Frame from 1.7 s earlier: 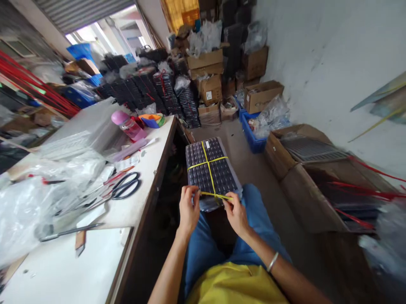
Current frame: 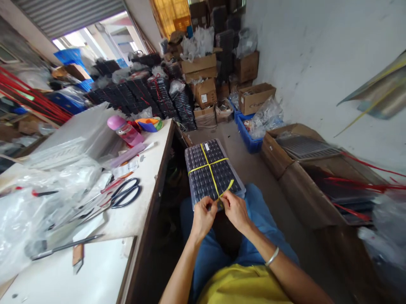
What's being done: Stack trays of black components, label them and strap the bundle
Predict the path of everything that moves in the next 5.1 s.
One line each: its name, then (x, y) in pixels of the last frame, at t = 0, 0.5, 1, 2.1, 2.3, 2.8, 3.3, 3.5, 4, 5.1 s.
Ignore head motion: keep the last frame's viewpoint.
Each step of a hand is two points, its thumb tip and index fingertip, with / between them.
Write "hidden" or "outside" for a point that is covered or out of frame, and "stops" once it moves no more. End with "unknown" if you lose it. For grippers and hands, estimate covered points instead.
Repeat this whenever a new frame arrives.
yellow strap: (218, 195) (219, 192) (216, 188) (218, 190) (214, 182) (219, 193) (218, 195) (221, 195) (214, 201) (220, 194)
black-handled scissors: (114, 198) (114, 198) (114, 198) (114, 198) (114, 198) (114, 198) (114, 198) (114, 198) (114, 198) (281, 235)
left hand: (218, 203)/(215, 210) (222, 196)/(225, 189) (220, 190)/(220, 197) (220, 197)/(219, 189) (220, 199)/(220, 190) (219, 202)/(221, 207) (219, 200)/(222, 209) (223, 205)/(224, 212) (220, 213)/(222, 207) (247, 213)/(248, 213)
right hand: (224, 198)/(221, 201) (238, 195)/(236, 201) (222, 185)/(217, 184) (226, 189)/(221, 192) (223, 189)/(219, 191) (222, 185)/(221, 189) (221, 181)/(219, 183) (220, 181)/(218, 178) (182, 198)/(176, 195) (288, 263)/(279, 231)

